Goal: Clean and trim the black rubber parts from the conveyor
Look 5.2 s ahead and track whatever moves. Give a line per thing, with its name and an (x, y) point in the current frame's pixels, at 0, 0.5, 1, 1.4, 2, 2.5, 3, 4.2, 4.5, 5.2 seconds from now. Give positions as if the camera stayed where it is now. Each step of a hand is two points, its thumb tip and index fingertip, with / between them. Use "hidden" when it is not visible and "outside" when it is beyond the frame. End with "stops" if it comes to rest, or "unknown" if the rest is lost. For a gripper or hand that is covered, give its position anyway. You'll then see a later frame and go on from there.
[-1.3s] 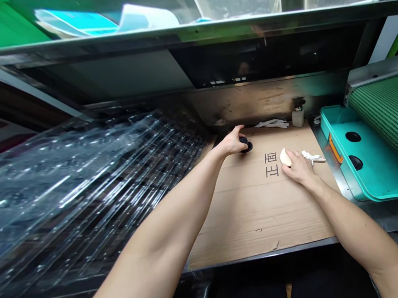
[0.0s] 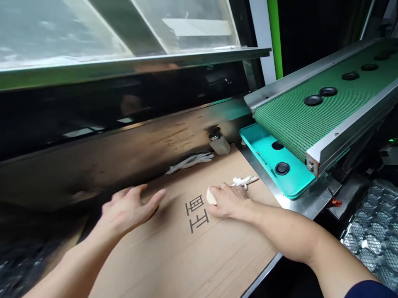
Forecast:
black round rubber part: (313, 100) (313, 100) (287, 109) (186, 212) (214, 206) (207, 204) (203, 203) (191, 207) (192, 205) (200, 208)
beige half-round sponge: (211, 195) (211, 201) (211, 207) (211, 212) hidden hidden hidden (227, 205) stops
small white cloth: (244, 181) (244, 181) (244, 181) (244, 181) (203, 194) (197, 208) (200, 200) (225, 189) (234, 184) (223, 169)
left hand: (172, 186)/(164, 183) (306, 97)/(306, 92) (290, 108)/(288, 104) (185, 208)/(189, 201) (199, 200)/(209, 194) (193, 198)/(200, 193) (192, 199)/(197, 195) (171, 204)/(182, 193) (174, 205)/(183, 196) (211, 207)/(197, 202)

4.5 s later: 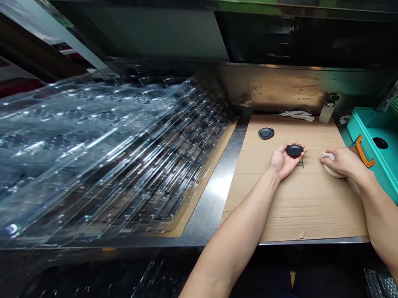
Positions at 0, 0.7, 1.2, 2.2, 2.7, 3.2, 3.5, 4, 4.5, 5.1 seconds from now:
black round rubber part: (295, 151) (301, 156) (303, 160) (302, 156) stops
small white cloth: (328, 156) (334, 140) (333, 105) (309, 157) hidden hidden hidden hidden hidden (332, 141)
left hand: (288, 143)/(295, 142) (311, 162)/(302, 152) (310, 166)/(304, 152) (310, 161)/(306, 151) (308, 160)/(304, 152) (309, 161)/(304, 151) (308, 161)/(304, 151) (308, 161)/(304, 152) (308, 161)/(304, 152) (310, 165)/(303, 152)
right hand: (322, 160)/(325, 159) (330, 137)/(329, 138) (334, 102)/(333, 102) (307, 158)/(306, 161) (306, 156)/(306, 160) (307, 156)/(305, 160) (307, 156)/(307, 161) (307, 157)/(307, 161) (307, 157)/(307, 161) (328, 140)/(327, 140)

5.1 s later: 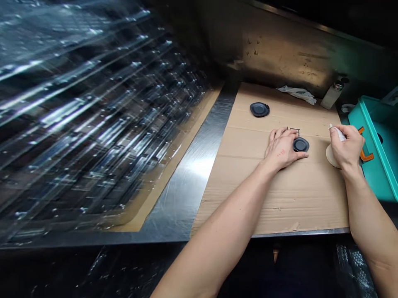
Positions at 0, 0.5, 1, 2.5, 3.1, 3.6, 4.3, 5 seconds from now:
black round rubber part: (301, 145) (305, 138) (302, 141) (294, 143) stops
small white cloth: (338, 132) (340, 133) (334, 135) (313, 144) (298, 148) (297, 147) (299, 149) (313, 139)
left hand: (309, 155)/(302, 140) (315, 150)/(303, 128) (312, 147)/(299, 133) (292, 120)/(304, 133) (293, 128)/(303, 135) (293, 129)/(301, 136) (288, 127)/(299, 133) (287, 127)/(302, 132)
right hand: (333, 130)/(331, 130) (337, 129)/(333, 127) (331, 131)/(327, 131) (307, 139)/(303, 138) (298, 147)/(294, 148) (298, 148)/(293, 149) (299, 145)/(295, 146) (313, 138)/(310, 135)

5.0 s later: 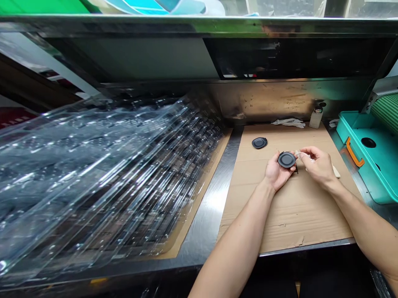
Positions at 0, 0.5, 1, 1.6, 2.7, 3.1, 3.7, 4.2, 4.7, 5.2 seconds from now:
black round rubber part: (287, 160) (291, 156) (291, 164) (289, 161) (290, 156) (292, 163) (297, 164) (292, 161) (285, 156) (284, 157)
small white cloth: (302, 155) (294, 168) (295, 156) (292, 160) (292, 157) (293, 156) (299, 153) (300, 154) (296, 165) (320, 151)
left hand: (280, 150)/(292, 151) (288, 153)/(298, 153) (287, 154)/(295, 154) (285, 154)/(294, 153) (285, 154)/(294, 153) (289, 153)/(297, 154) (295, 152)/(302, 156) (284, 151)/(292, 151) (275, 149)/(284, 145) (275, 151)/(285, 148)
right hand: (302, 154)/(300, 152) (291, 166)/(288, 166) (298, 160)/(293, 161) (296, 162)/(293, 164) (291, 165)/(289, 169) (299, 159)/(295, 163) (304, 157)/(300, 158) (303, 158)/(300, 159) (295, 165)/(292, 165) (314, 145)/(317, 145)

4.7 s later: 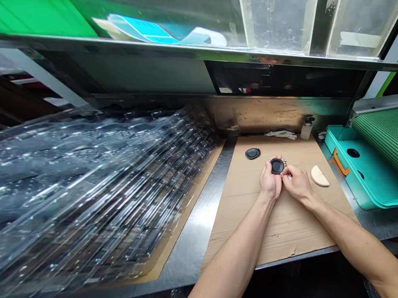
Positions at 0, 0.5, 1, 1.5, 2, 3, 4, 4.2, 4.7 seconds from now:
beige half-round sponge: (319, 176) (319, 176) (292, 172) (286, 163) (298, 167) (295, 168) (295, 168) (295, 168) (294, 164)
small white cloth: (288, 175) (309, 160) (310, 156) stops
left hand: (267, 160)/(276, 156) (268, 161)/(277, 159) (269, 161)/(275, 158) (273, 161)/(280, 159) (268, 159)/(275, 157) (264, 157)/(281, 156) (294, 169)/(276, 149) (265, 157)/(278, 156) (266, 160)/(279, 157)
right hand: (287, 175)/(284, 175) (304, 155)/(306, 155) (295, 178)/(295, 171) (285, 172)/(284, 167) (294, 170)/(299, 163) (294, 173)/(295, 160) (293, 173)/(295, 161) (293, 173)/(295, 160) (291, 166)/(293, 157)

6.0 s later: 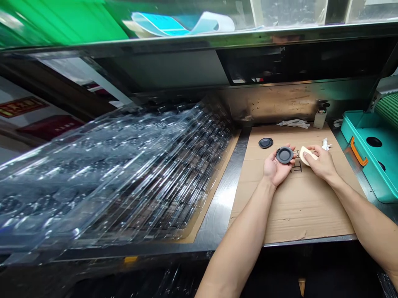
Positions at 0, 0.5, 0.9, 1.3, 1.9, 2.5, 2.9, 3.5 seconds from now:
left hand: (279, 149)/(289, 144) (279, 148)/(288, 142) (279, 148)/(287, 146) (286, 154)/(286, 145) (284, 150)/(290, 143) stops

